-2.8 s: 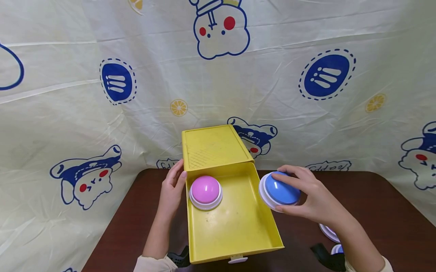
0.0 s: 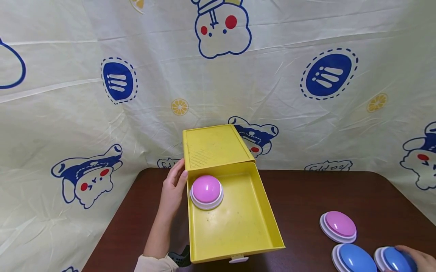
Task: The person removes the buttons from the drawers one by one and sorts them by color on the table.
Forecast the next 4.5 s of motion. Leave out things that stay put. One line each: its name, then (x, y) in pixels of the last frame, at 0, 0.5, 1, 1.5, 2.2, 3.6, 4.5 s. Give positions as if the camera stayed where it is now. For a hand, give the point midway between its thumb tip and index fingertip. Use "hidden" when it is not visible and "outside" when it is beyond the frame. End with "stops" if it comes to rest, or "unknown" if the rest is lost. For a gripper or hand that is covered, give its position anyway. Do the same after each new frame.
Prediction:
pink button with white base: (206, 191) (206, 191) (206, 191) (206, 191) (206, 191) (208, 192) (248, 190)

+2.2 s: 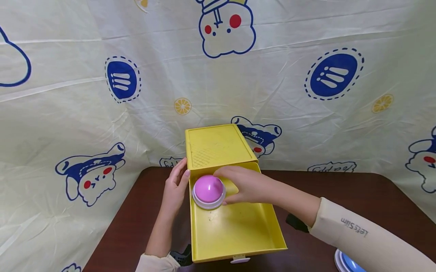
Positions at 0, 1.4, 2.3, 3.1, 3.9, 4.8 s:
pink button with white base: (208, 191) (211, 192) (251, 190) (310, 189) (363, 204) (380, 227)
right hand: (225, 190) (218, 191) (260, 192) (317, 192) (368, 199) (383, 222)

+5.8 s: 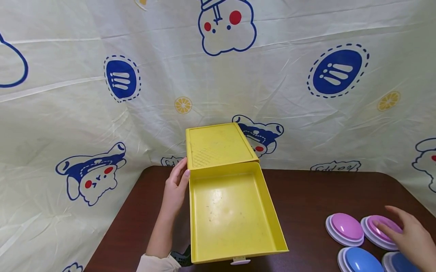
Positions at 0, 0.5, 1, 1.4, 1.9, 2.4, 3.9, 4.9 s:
yellow drawer with white handle: (234, 214) (234, 214) (234, 214) (234, 214) (234, 214) (234, 214) (234, 210) (229, 191)
right hand: (384, 210) (355, 201) (333, 215) (309, 247) (280, 271) (264, 266) (259, 254) (250, 218)

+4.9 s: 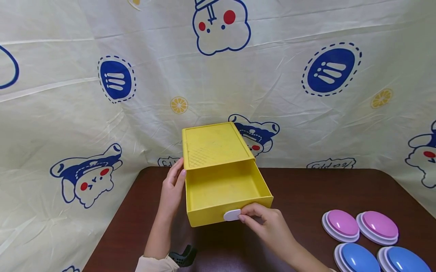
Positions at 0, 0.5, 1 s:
yellow drawer with white handle: (226, 190) (223, 180) hidden
right hand: (247, 216) (241, 196) unknown

